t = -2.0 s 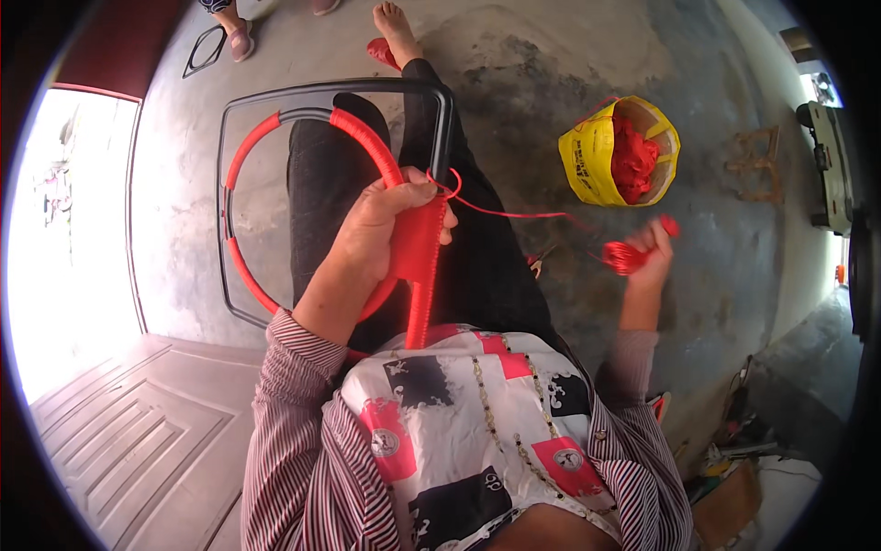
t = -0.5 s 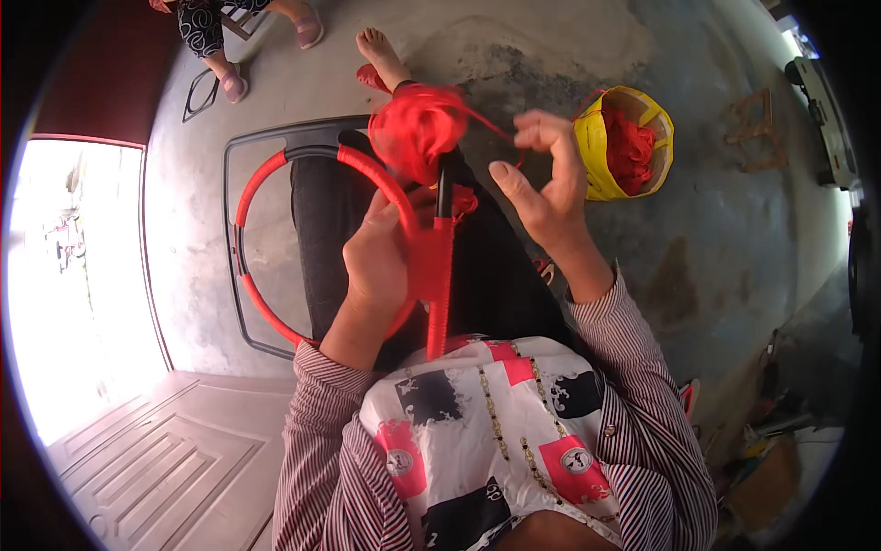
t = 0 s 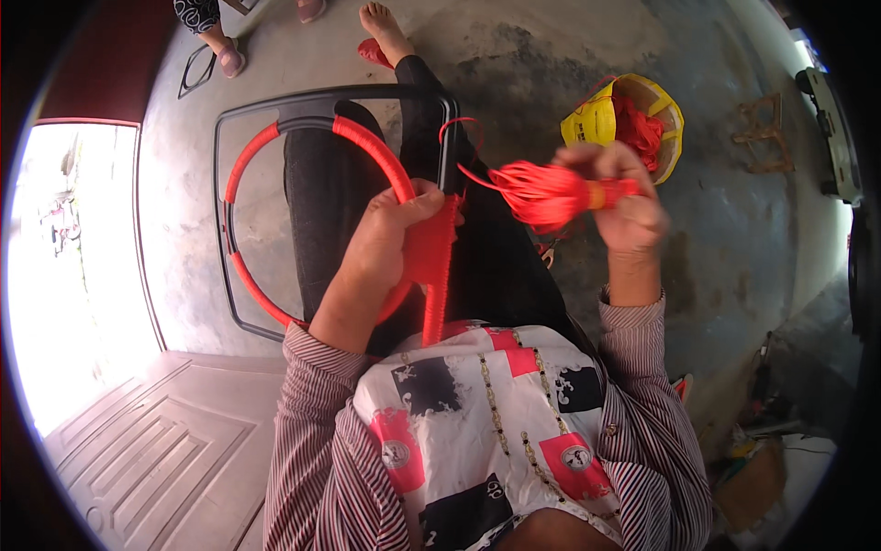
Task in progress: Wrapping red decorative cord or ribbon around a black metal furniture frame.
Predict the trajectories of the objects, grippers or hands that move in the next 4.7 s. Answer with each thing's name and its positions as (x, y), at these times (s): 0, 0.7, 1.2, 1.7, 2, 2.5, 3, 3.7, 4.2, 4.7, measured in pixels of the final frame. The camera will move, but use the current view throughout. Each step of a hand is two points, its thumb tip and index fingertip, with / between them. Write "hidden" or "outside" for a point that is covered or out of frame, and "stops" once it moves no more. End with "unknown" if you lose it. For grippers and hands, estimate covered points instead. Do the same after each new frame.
black metal frame with red-wrapped ring: (429, 251) (428, 252) (430, 252) (428, 257) (444, 262) (434, 243) (435, 241) (431, 245) stops
bundle of red cord: (562, 194) (501, 208) (492, 196) (624, 303) (563, 369) (450, 161) (449, 158) (656, 232) (507, 228) (528, 217)
left hand: (433, 194)/(441, 193) (437, 188)/(438, 189) (443, 194)/(444, 173) (448, 201)/(439, 181) (463, 206)/(428, 172) (411, 161)/(445, 162) (417, 160)/(429, 151) (448, 178)/(454, 197) (443, 182)/(452, 200) (435, 184)/(440, 189)
right hand: (621, 195)/(610, 172) (463, 202)/(471, 206) (481, 187)/(485, 182) (625, 312)/(623, 284) (604, 426)/(548, 356) (473, 188)/(460, 142) (449, 172)/(461, 122) (687, 202)/(666, 189) (486, 214)/(476, 207) (503, 197)/(509, 205)

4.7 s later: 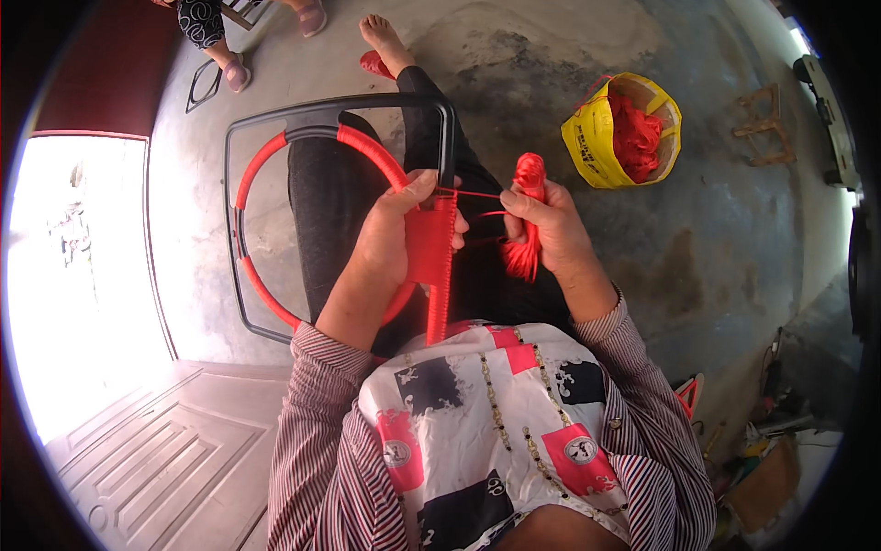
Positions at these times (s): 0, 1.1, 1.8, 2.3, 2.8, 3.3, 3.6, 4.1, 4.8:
black metal frame with red-wrapped ring: (428, 245) (432, 250) (434, 254) (436, 254) (425, 248) (432, 258) (438, 265) (419, 250) (408, 272)
bundle of red cord: (526, 218) (414, 126) (693, 233) (541, 211) (698, 219) (483, 178) (458, 145) (606, 246) (522, 247)
left hand: (434, 189)/(440, 194) (405, 185)/(432, 153) (451, 193)/(452, 199) (450, 186)/(454, 195) (437, 184)/(436, 193) (447, 198)/(444, 204) (455, 207)/(458, 208) (429, 183)/(429, 191) (409, 203)/(427, 208)
right hand: (500, 199)/(507, 207) (485, 171)/(507, 130) (710, 197)/(684, 159) (509, 221)/(510, 208) (725, 188)/(715, 189) (479, 190)/(478, 117) (445, 154)/(438, 115) (621, 206)/(609, 213) (492, 243)/(504, 260)

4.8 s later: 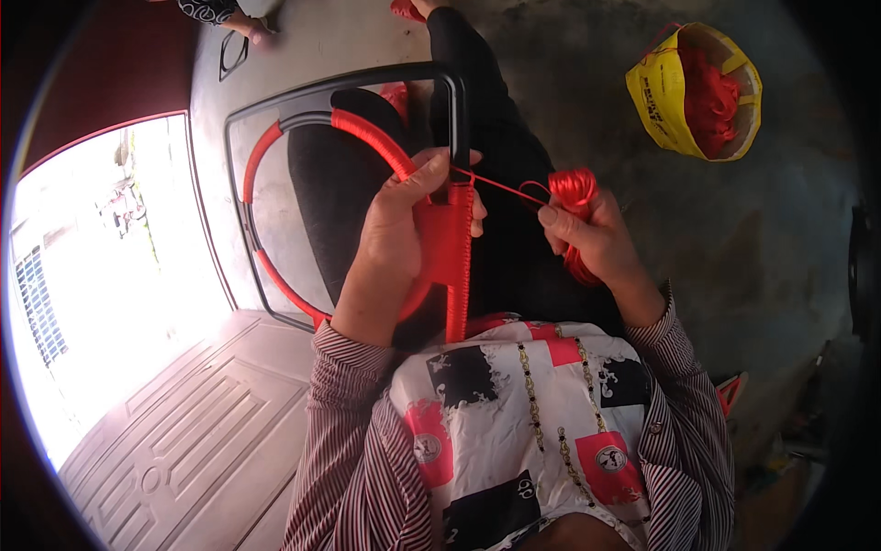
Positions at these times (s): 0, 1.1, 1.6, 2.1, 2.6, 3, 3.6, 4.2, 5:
black metal frame with red-wrapped ring: (443, 244) (451, 200) (466, 185) (469, 190) (456, 210) (495, 213) (496, 126) (494, 174) (494, 155)
bundle of red cord: (574, 218) (602, 204) (629, 221) (615, 218) (609, 199) (613, 210) (651, 226) (638, 194) (475, 83)
left hand: (443, 168)/(465, 172) (441, 144)/(466, 139) (453, 135)/(472, 133) (458, 136)/(482, 134) (439, 156)/(459, 155) (582, 197)/(580, 165) (510, 95)/(516, 98) (496, 120)/(493, 112) (459, 69)/(462, 59)
right hand: (540, 211)/(554, 230) (577, 191)/(582, 199) (607, 199)/(612, 213) (597, 196)/(598, 209) (595, 177)/(589, 173) (618, 196)/(602, 182) (678, 193)/(655, 184) (663, 164)/(626, 147) (529, 91)/(524, 65)

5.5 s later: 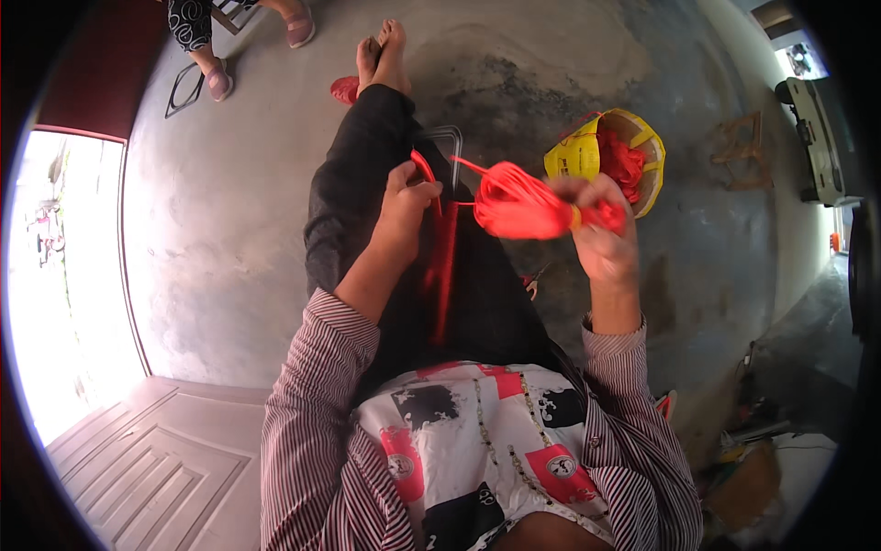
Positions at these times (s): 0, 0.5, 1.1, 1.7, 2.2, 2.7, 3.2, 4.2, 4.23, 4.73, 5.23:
black metal frame with red-wrapped ring: (443, 241) (447, 255) (439, 251) (439, 251) (442, 250) (444, 248) (444, 248) (452, 259) (450, 259) (453, 259) (443, 247)
bundle of red cord: (540, 205) (533, 251) (571, 272) (445, 184) (643, 293) (586, 258) (418, 168) (514, 365) (525, 365) (698, 407) (473, 188)
left hand: (426, 179)/(417, 157) (444, 216)/(425, 167) (466, 221)/(461, 165) (417, 159)/(419, 178) (446, 181)/(433, 168) (486, 251)/(473, 207) (423, 166)/(434, 151) (466, 228)/(454, 202) (465, 228)/(453, 202) (471, 224)/(456, 203) (417, 149)/(432, 162)
right hand: (580, 229)/(579, 205) (533, 234)/(519, 215) (536, 281)/(534, 261) (463, 206)/(464, 177) (674, 278)/(639, 276) (608, 246)/(579, 243) (508, 179)/(487, 170) (530, 390)/(511, 343) (554, 387)/(531, 338) (740, 421)/(732, 373) (482, 198)/(478, 184)

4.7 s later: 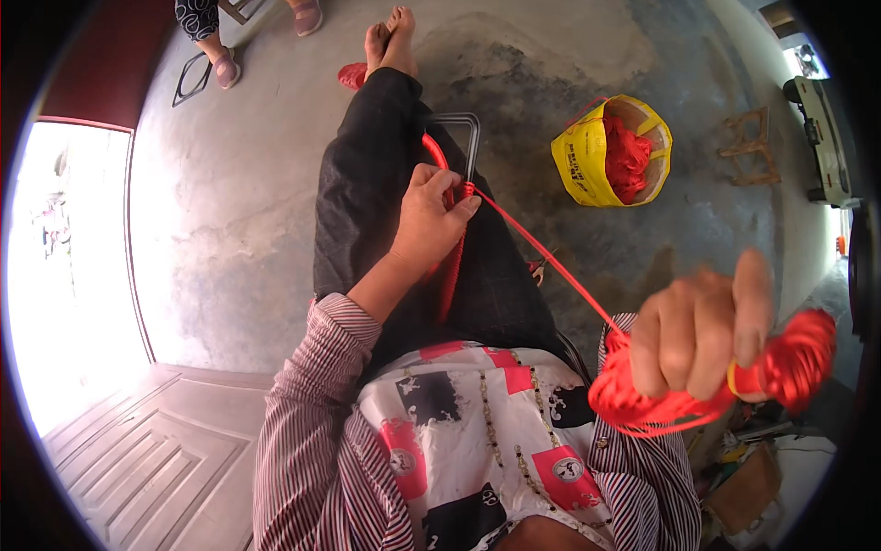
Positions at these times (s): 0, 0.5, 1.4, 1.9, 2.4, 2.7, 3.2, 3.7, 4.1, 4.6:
black metal frame with red-wrapped ring: (454, 237) (444, 226) (445, 227) (449, 231) (446, 227) (447, 216) (447, 216) (447, 227) (448, 228) (452, 209)
bundle of red cord: (709, 375) (475, 167) (632, 227) (532, 208) (553, 220) (501, 252) (463, 154) (675, 271) (505, 210) (585, 233)
left hand: (473, 203)/(457, 183) (418, 129)/(433, 141) (437, 163)/(424, 141) (452, 175)/(426, 148) (453, 187)/(423, 159) (508, 249)/(507, 215) (430, 165)/(441, 134) (452, 185)/(427, 150) (454, 184)/(428, 151) (486, 198)/(469, 148)
right hand: (754, 390)/(743, 337) (484, 176)/(479, 163) (642, 212)/(635, 216) (518, 211)/(525, 213) (547, 210)/(541, 210) (522, 232)/(480, 247) (466, 170)/(469, 148) (703, 263)/(700, 244) (495, 210)/(494, 196) (566, 250)/(561, 231)

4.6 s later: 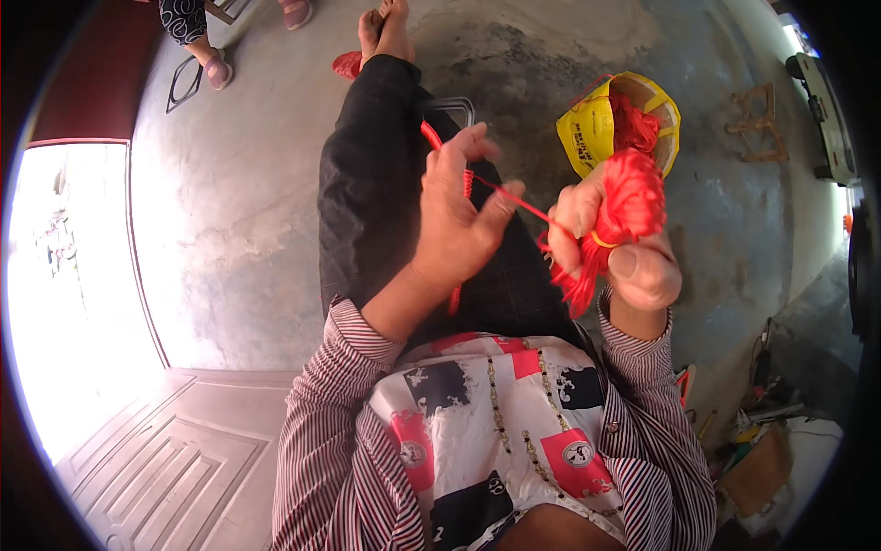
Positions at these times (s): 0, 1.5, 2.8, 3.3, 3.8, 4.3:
black metal frame with red-wrapped ring: (461, 207) (461, 207) (462, 229) (454, 222) stops
bundle of red cord: (610, 227) (582, 242) (550, 458) (545, 202) (473, 156) (649, 278)
left hand: (498, 186)/(478, 133) (531, 247)/(523, 211) (475, 184)/(467, 165) (438, 111)/(454, 120) (445, 124)/(455, 135) (457, 140)/(462, 149)
right hand: (590, 245)/(584, 225) (601, 223)/(569, 220) (590, 480)/(595, 429) (552, 217)/(550, 196) (472, 168)/(479, 135) (694, 265)/(653, 245)

